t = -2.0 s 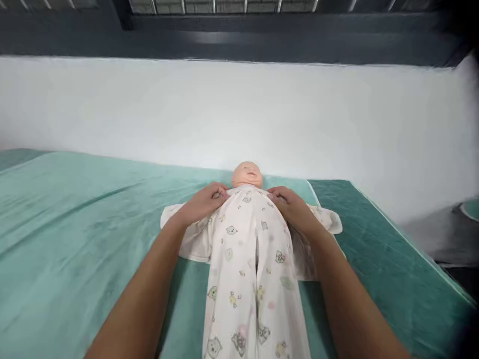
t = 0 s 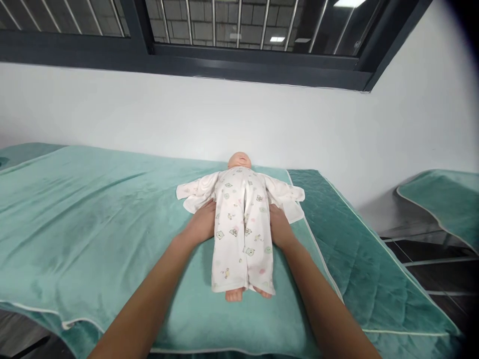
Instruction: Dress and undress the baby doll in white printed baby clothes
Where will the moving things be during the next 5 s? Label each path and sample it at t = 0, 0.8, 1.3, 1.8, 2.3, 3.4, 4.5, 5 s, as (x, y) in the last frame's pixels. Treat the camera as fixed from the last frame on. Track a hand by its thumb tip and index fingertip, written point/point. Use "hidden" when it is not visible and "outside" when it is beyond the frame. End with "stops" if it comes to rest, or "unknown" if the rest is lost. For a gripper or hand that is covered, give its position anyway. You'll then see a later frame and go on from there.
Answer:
left hand: (227, 221)/(232, 215) (230, 212)/(230, 206) (214, 217)/(214, 226) (215, 220)/(215, 227) (218, 223)/(219, 227) (212, 212)/(216, 215) (190, 198)/(188, 203) (191, 198)/(192, 206)
right hand: (262, 218)/(258, 218) (259, 220)/(251, 217) (261, 222)/(256, 224) (269, 227)/(264, 229) (269, 228)/(267, 236) (285, 223)/(276, 223) (297, 198)/(299, 201) (258, 217)/(255, 216)

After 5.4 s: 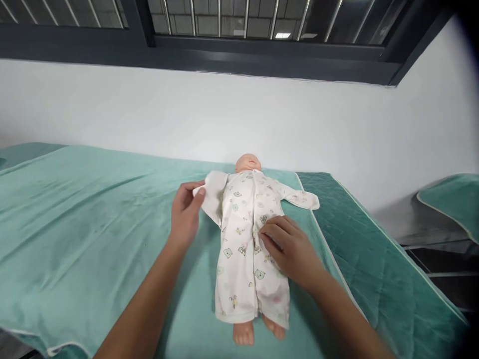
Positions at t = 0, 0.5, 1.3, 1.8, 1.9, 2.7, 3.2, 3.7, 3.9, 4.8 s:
left hand: (205, 194)/(206, 193) (251, 230)/(256, 220) (253, 239)/(252, 222) (249, 236)/(253, 234) (251, 239)/(255, 236) (247, 169)/(251, 173) (251, 172)/(250, 175) (251, 170)/(251, 174) stops
right hand: (266, 237)/(261, 238) (256, 177)/(253, 178) (252, 170)/(252, 168) (252, 172)/(252, 169) (253, 173)/(252, 170) (251, 175)/(255, 178) (257, 171)/(257, 177) (257, 170)/(255, 174) stops

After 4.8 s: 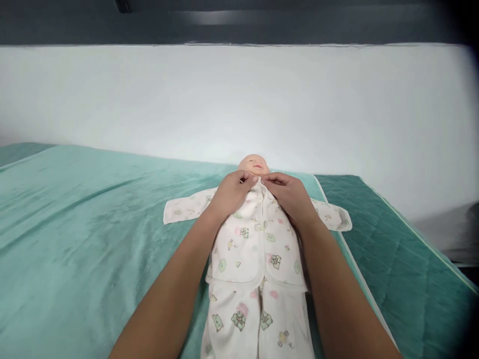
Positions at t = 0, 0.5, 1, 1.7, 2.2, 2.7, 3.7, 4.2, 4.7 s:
left hand: (259, 177)/(256, 186) (260, 178)/(257, 181) (259, 183)/(259, 181) (254, 180)/(262, 181) (248, 182)/(261, 180) (246, 201)/(256, 198) (258, 204)/(261, 207) (265, 205)/(262, 210) (258, 208)/(259, 209)
right hand: (263, 181)/(260, 182) (260, 184)/(259, 183) (261, 183)/(262, 185) (266, 175)/(265, 179) (265, 181)/(258, 182) (280, 210)/(273, 207) (264, 211)/(265, 202) (262, 214)/(262, 203) (261, 217)/(260, 199)

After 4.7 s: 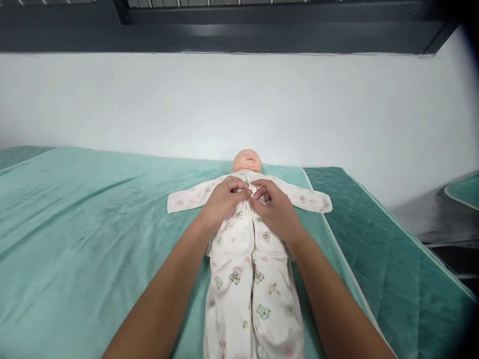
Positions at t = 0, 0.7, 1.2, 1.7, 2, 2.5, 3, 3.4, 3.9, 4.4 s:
left hand: (250, 192)/(251, 193) (245, 196)/(247, 198) (253, 211)/(253, 214) (252, 209)/(250, 213) (253, 209)/(252, 212) (253, 209)/(253, 212) (254, 211)/(251, 209) (258, 211)/(254, 205) (250, 211)/(254, 212) (252, 206)/(248, 216)
right hand: (253, 200)/(252, 185) (253, 213)/(267, 218) (260, 209)/(264, 215) (257, 213)/(259, 211) (256, 216)/(259, 210) (255, 218)/(259, 212) (253, 220)/(256, 213) (251, 222)/(254, 214) (258, 210)/(257, 210) (261, 205)/(262, 205)

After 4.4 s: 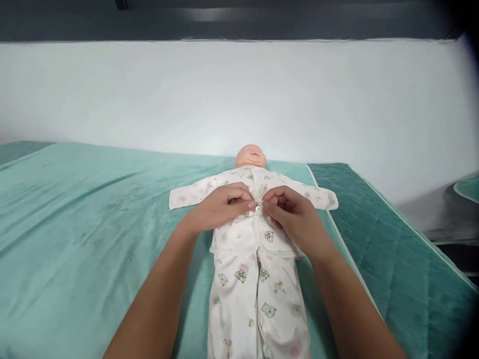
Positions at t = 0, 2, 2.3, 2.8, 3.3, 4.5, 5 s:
left hand: (256, 203)/(252, 213) (174, 204)/(170, 191) (176, 203)/(172, 192) (175, 204)/(171, 192) (176, 203)/(173, 192) (176, 204)/(176, 196) (176, 203)/(177, 197)

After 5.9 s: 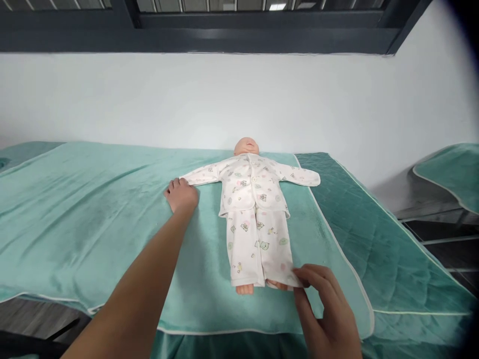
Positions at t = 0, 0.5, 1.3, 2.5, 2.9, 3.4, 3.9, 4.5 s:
left hand: (187, 185)/(186, 181) (187, 185)/(186, 181) (187, 186)/(186, 181) (180, 191)/(176, 178) (218, 211)/(221, 199) (246, 209)/(248, 204) (227, 203)/(231, 204) (238, 173)/(237, 172)
right hand: (300, 287)/(294, 273) (273, 281)/(265, 277) (267, 287)/(257, 284) (284, 308)/(273, 292) (289, 236)/(285, 219) (269, 202)/(266, 204) (275, 208)/(270, 207) (277, 170)/(275, 181)

